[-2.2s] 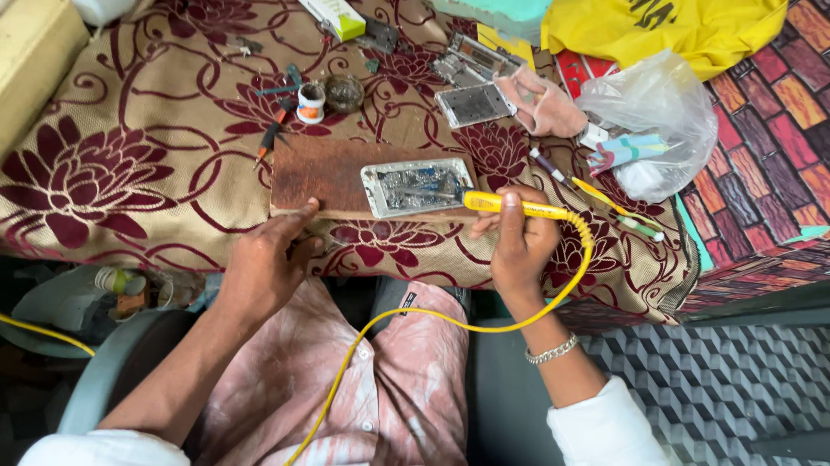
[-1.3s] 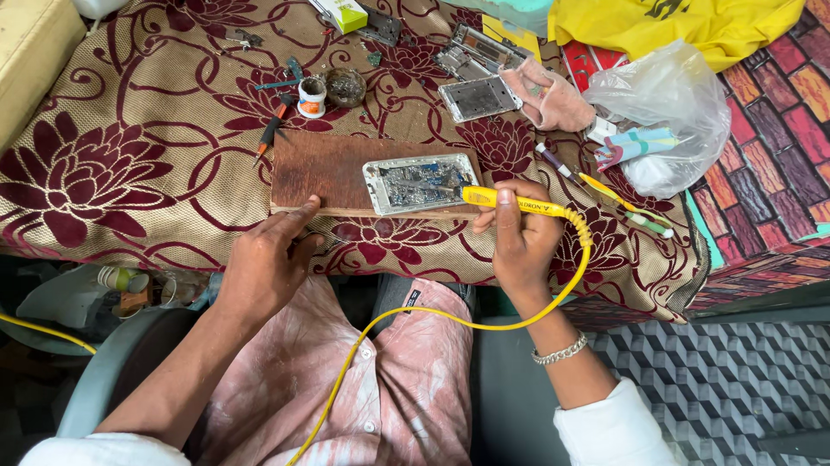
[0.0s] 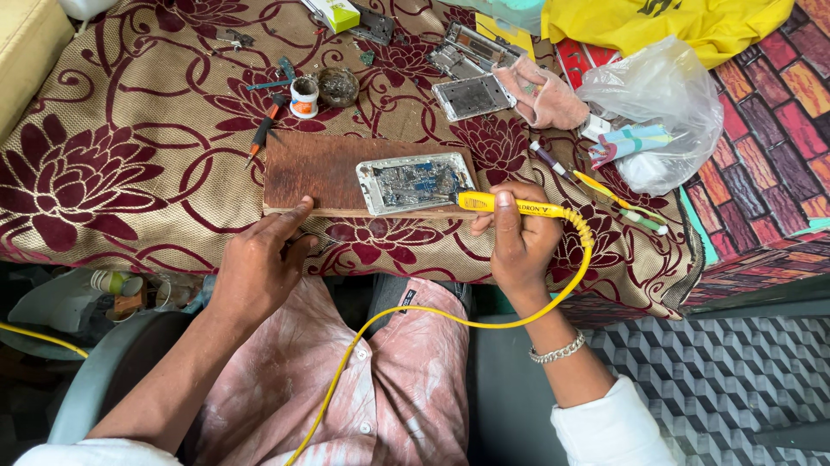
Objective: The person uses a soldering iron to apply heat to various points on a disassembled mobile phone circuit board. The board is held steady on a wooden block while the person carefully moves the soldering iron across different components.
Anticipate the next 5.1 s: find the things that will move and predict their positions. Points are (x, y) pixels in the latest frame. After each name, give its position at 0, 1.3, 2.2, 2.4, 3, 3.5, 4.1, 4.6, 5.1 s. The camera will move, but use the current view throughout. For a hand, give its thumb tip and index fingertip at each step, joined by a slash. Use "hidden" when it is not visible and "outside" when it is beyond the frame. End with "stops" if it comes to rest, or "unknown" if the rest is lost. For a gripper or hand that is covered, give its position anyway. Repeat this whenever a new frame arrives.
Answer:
yellow soldering iron: (479, 201) (476, 198) (491, 183) (489, 184) stops
right hand: (503, 197)/(496, 193) (497, 197)/(490, 188) (526, 175)/(505, 184) (523, 175)/(502, 186) stops

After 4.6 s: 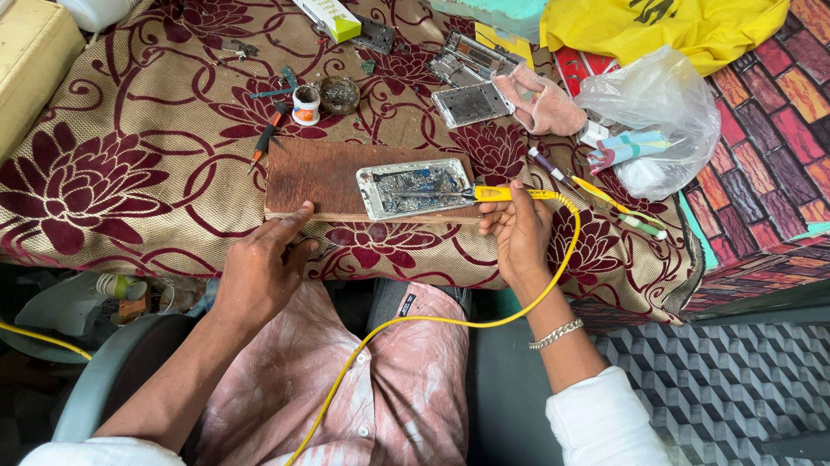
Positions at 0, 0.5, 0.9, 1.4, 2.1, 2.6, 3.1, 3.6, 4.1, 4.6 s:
right hand: (520, 182)/(501, 190) (518, 184)/(497, 199) (520, 185)/(497, 198) (519, 189)/(498, 201) (521, 193)/(497, 205) (516, 194)/(494, 205) (515, 194)/(494, 206) (525, 194)/(503, 201) stops

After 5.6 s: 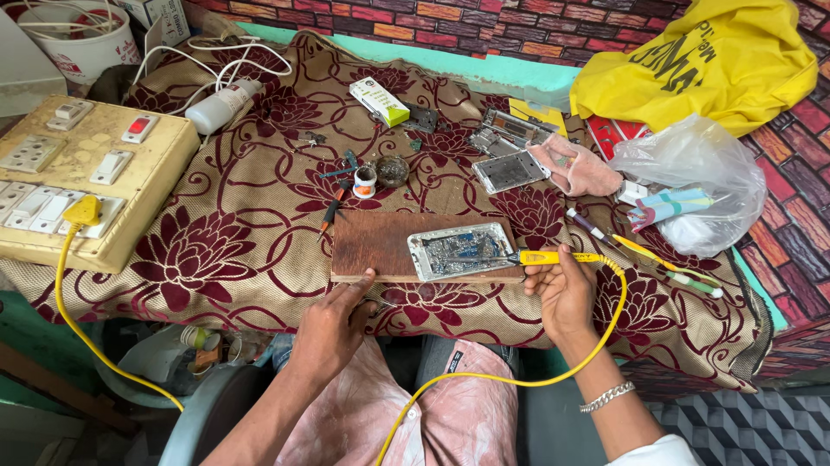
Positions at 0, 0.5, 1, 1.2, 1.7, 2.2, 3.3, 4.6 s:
yellow soldering iron: (532, 258) (531, 256) (530, 254) (532, 253) (532, 253) (546, 247) (540, 253) (542, 254)
left hand: (374, 306)/(372, 270) (374, 307)/(372, 268) (374, 305)/(373, 268) (372, 299)/(371, 282) (362, 294)/(360, 280) (363, 291)/(359, 278) (365, 298)/(364, 288) (365, 300)/(365, 288)
right hand: (568, 247)/(544, 252) (566, 246)/(543, 252) (567, 243)/(543, 250) (571, 241)/(545, 249) (572, 241)/(545, 250) (585, 237)/(554, 248) (585, 240)/(558, 245) (586, 239)/(561, 248)

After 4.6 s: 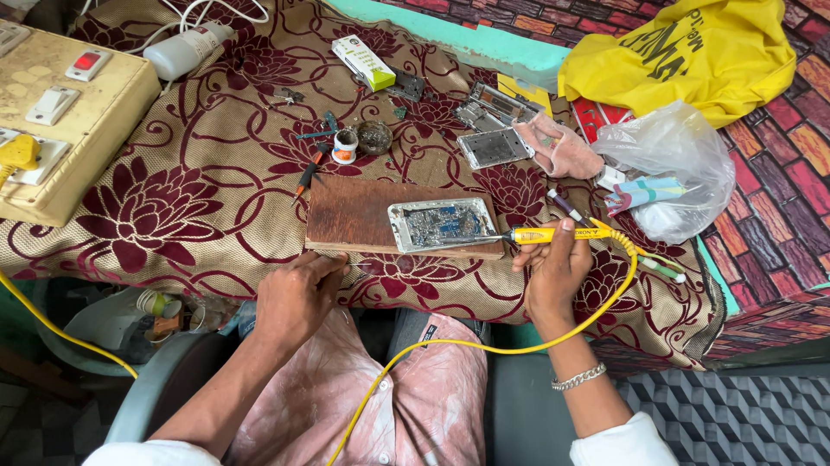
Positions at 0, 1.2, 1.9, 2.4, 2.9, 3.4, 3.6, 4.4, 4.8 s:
left hand: (342, 274)/(343, 261) (377, 289)/(386, 269) (381, 253)/(384, 243) (352, 287)/(355, 276) (346, 272)/(342, 263) stops
right hand: (570, 223)/(544, 231) (571, 222)/(547, 229) (565, 221)/(538, 230) (562, 223)/(538, 232) (561, 221)/(534, 231) (551, 220)/(523, 232) stops

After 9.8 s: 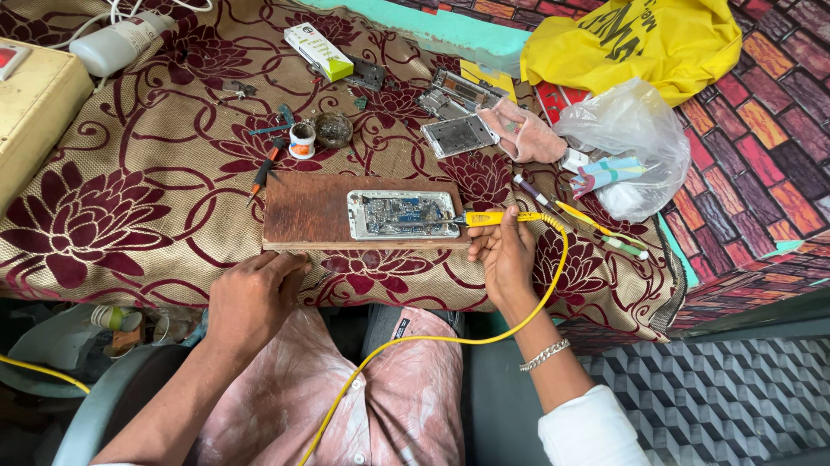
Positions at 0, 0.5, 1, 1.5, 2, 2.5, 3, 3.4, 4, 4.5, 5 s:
right hand: (517, 209)/(486, 216) (518, 208)/(488, 215) (525, 207)/(492, 218) (519, 207)/(488, 218) (516, 208)/(487, 218) (515, 206)/(484, 219) (514, 206)/(487, 221) (511, 205)/(489, 221) (501, 214)/(492, 206) (490, 217)/(495, 199) (488, 215)/(491, 211)

